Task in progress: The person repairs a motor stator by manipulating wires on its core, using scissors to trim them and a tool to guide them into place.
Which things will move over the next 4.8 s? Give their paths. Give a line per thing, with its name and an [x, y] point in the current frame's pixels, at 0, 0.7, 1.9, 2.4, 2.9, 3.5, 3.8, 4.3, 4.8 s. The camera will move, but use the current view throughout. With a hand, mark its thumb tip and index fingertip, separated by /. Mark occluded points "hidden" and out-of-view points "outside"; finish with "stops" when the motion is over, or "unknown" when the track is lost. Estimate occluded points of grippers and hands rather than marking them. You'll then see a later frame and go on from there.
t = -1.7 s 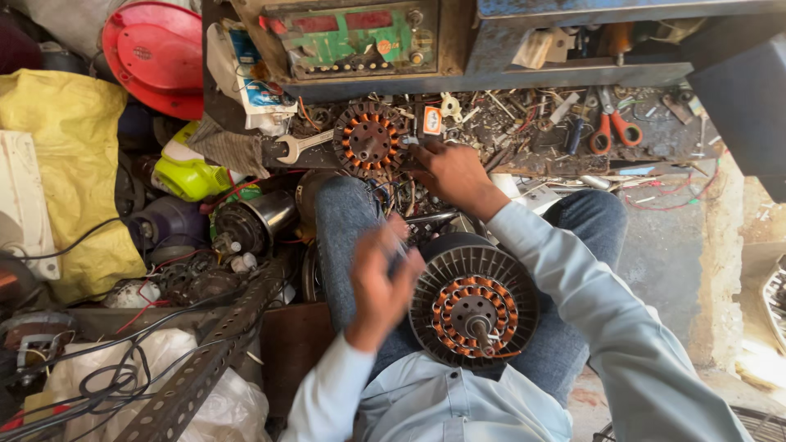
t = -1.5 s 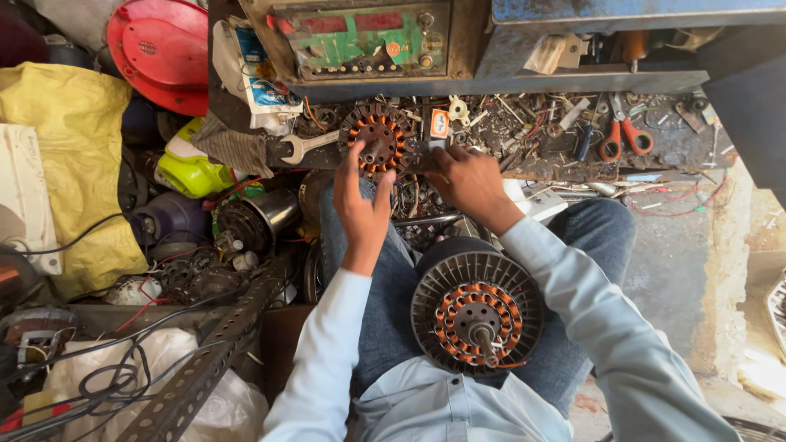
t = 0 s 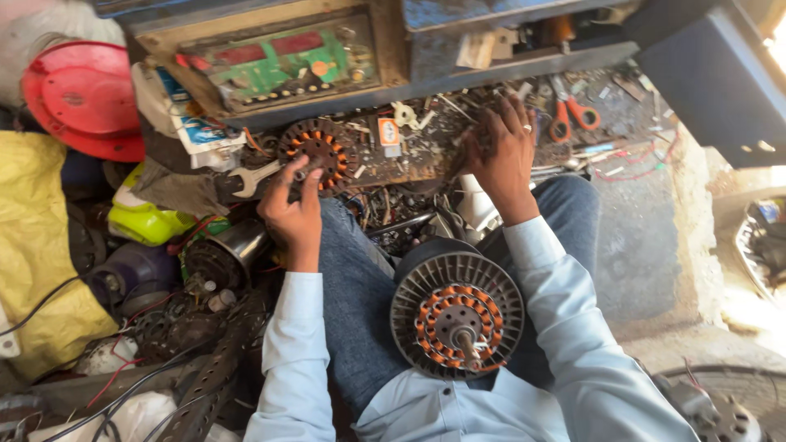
copper-wound stator on a black ribbed spool: [459, 325] [459, 325] [459, 325] [459, 325] [459, 325] [459, 325] [450, 328] [446, 340] [439, 335]
left hand: [317, 167]/[301, 158] [407, 240]/[408, 225] [385, 225]/[391, 224] [407, 237]/[409, 228] [422, 214]/[425, 210] [433, 207]/[434, 202] [434, 197]/[435, 193] [441, 194]/[440, 189] [440, 206]/[438, 198]
right hand: [470, 138]/[483, 109] [574, 206]/[573, 207] [541, 194]/[549, 193] [542, 200]/[546, 197] [575, 336]/[582, 338] [563, 353]/[571, 352] [510, 338]/[527, 315] [513, 344]/[518, 326] [501, 344]/[504, 322]

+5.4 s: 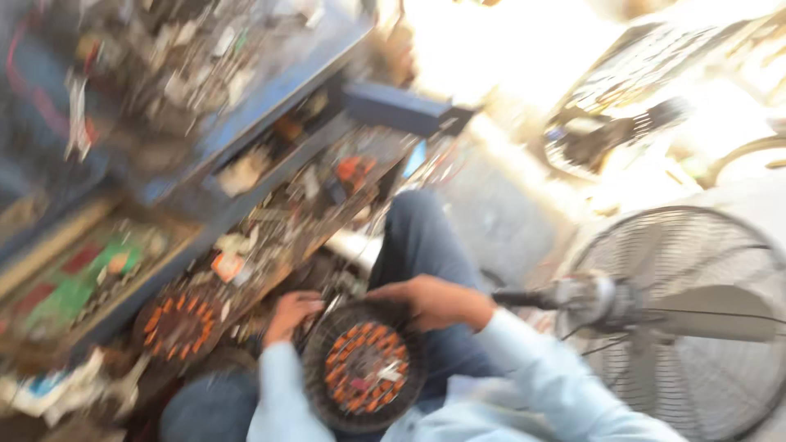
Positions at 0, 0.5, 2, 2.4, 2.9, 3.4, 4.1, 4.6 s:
copper-wound stator on a black ribbed spool: [365, 366] [361, 326] [380, 316] stops
small metal blade: hidden [275, 303] hidden [311, 256] [310, 256] [310, 254] [311, 257] hidden
left hand: [319, 303]/[318, 293] [282, 292]/[276, 281] [296, 264]/[304, 259] [307, 259]/[310, 256] [310, 257]/[313, 254] stops
right hand: [413, 330]/[367, 296] [397, 303]/[354, 293] [325, 261]/[311, 260] [316, 252]/[309, 250] [310, 253]/[311, 252] [316, 256]/[314, 255] [313, 259]/[311, 252] [316, 262]/[304, 251]

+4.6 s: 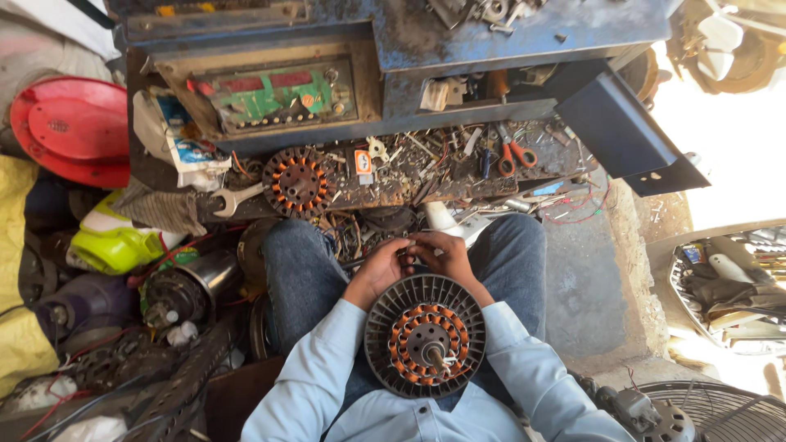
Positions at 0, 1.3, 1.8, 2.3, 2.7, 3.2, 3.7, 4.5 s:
left hand: [404, 242]/[410, 242] [415, 241]/[414, 243] [438, 2]/[426, 7] outside outside [394, 353]/[382, 372] [415, 372]/[412, 368] [433, 368]/[424, 359]
right hand: [412, 250]/[413, 235] [418, 249]/[417, 245] [441, 211]/[451, 191] [475, 235]/[475, 230] [483, 233]/[482, 226] [514, 325]/[510, 313] [454, 366]/[446, 350] [496, 300]/[491, 292]

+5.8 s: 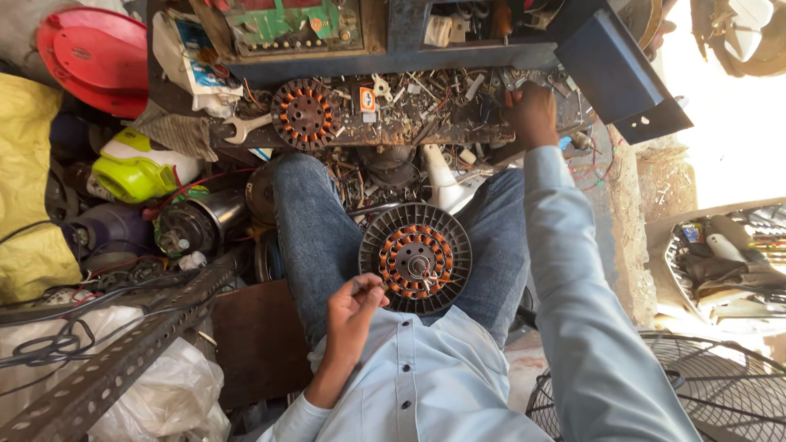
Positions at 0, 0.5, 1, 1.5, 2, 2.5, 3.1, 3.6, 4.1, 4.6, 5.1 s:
orange-handled scissors: hidden [499, 262] [409, 322] [397, 344] [406, 336] [404, 336] [413, 342] [415, 345] [415, 345] [424, 341] [401, 304]
small metal blade: hidden [336, 277] [324, 275] [302, 299] [326, 277] [330, 275] [333, 277] [329, 280] [336, 277] [343, 279] [348, 308]
left hand: [380, 290]/[381, 282] [367, 275]/[366, 266] [365, 282]/[357, 260] [348, 304]/[337, 280] [364, 289]/[359, 266] [367, 288]/[363, 267] [371, 296]/[368, 275] [368, 303]/[363, 283] [371, 304]/[369, 282] [372, 305]/[375, 283] [380, 310]/[381, 305]
right hand: [506, 107]/[519, 100] [490, 281]/[486, 248] [419, 349]/[404, 319] [412, 361]/[397, 341] [419, 356]/[408, 332] [416, 357]/[408, 332] [431, 365]/[414, 337] [433, 367]/[417, 340] [430, 367]/[420, 342] [440, 363]/[434, 343] [397, 311]/[409, 279]

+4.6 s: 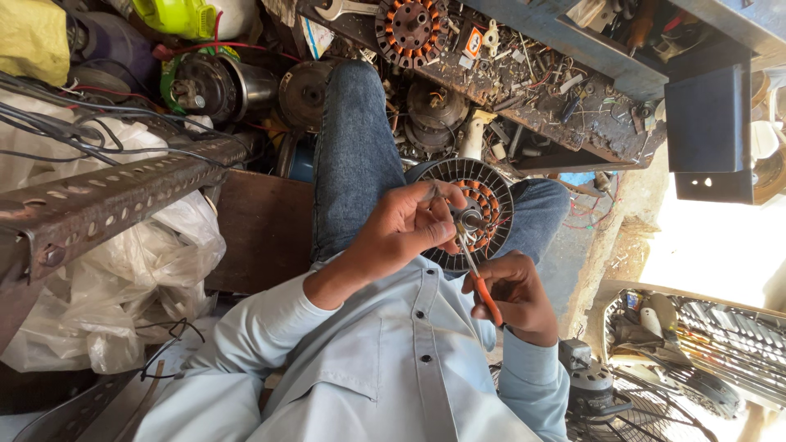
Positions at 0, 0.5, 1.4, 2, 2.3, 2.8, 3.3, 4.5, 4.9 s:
orange-handled scissors: [479, 282] [495, 235] [477, 255] [478, 254] [477, 253] [479, 240] [595, 141] hidden hidden
copper-wound stator on a black ribbed spool: [470, 214] [470, 214] [470, 214] [470, 214] [470, 214] [470, 214] [470, 214] [470, 214] [479, 201]
small metal blade: [430, 194] [425, 224] [417, 204] [418, 205] [420, 204] [400, 186] [408, 186] hidden hidden
left hand: [450, 229]/[459, 210] [457, 237]/[460, 232] [455, 235]/[439, 229] [452, 233]/[447, 225] [453, 231]/[453, 223] [443, 217]/[427, 201] [428, 207]/[424, 201] [468, 230]/[464, 222] [466, 235]/[469, 229]
right hand: [474, 311]/[470, 291] [465, 246]/[486, 221] [468, 270]/[485, 237] [475, 272]/[490, 237] [476, 269]/[488, 238] [494, 260]/[498, 244] [592, 134]/[611, 138] [541, 209]/[549, 210] [510, 232]/[509, 218]

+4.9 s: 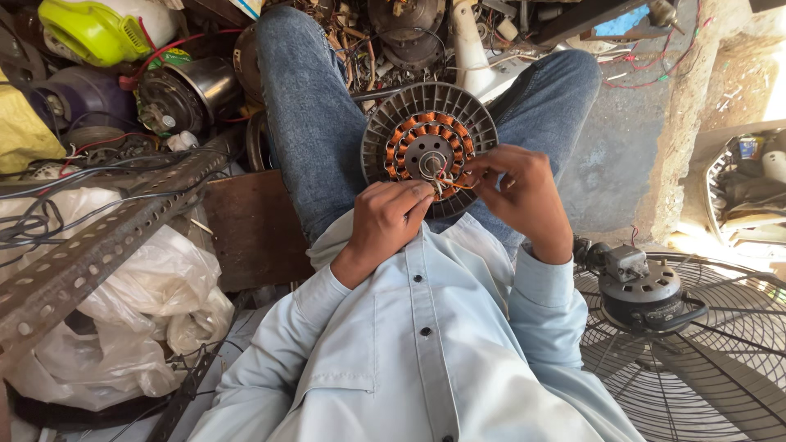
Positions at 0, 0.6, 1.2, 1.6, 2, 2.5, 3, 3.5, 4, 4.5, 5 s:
left hand: [428, 196]/[428, 190] [428, 194]/[426, 180] [429, 193]/[424, 180] [430, 193]/[423, 188] [428, 189]/[416, 197] [431, 189]/[426, 187] [431, 190]/[425, 194] [428, 190]/[428, 190] [430, 192]/[428, 189] [417, 194]/[410, 196] [444, 183]/[449, 167]
right hand: [477, 178]/[471, 164] [448, 189]/[446, 173] [448, 197]/[443, 176] [450, 197]/[447, 173] [444, 198]/[441, 174] [448, 198]/[446, 174] [444, 203]/[439, 178] [451, 199]/[442, 170] [449, 190]/[446, 181] [432, 193]/[436, 183] [500, 183]/[500, 181]

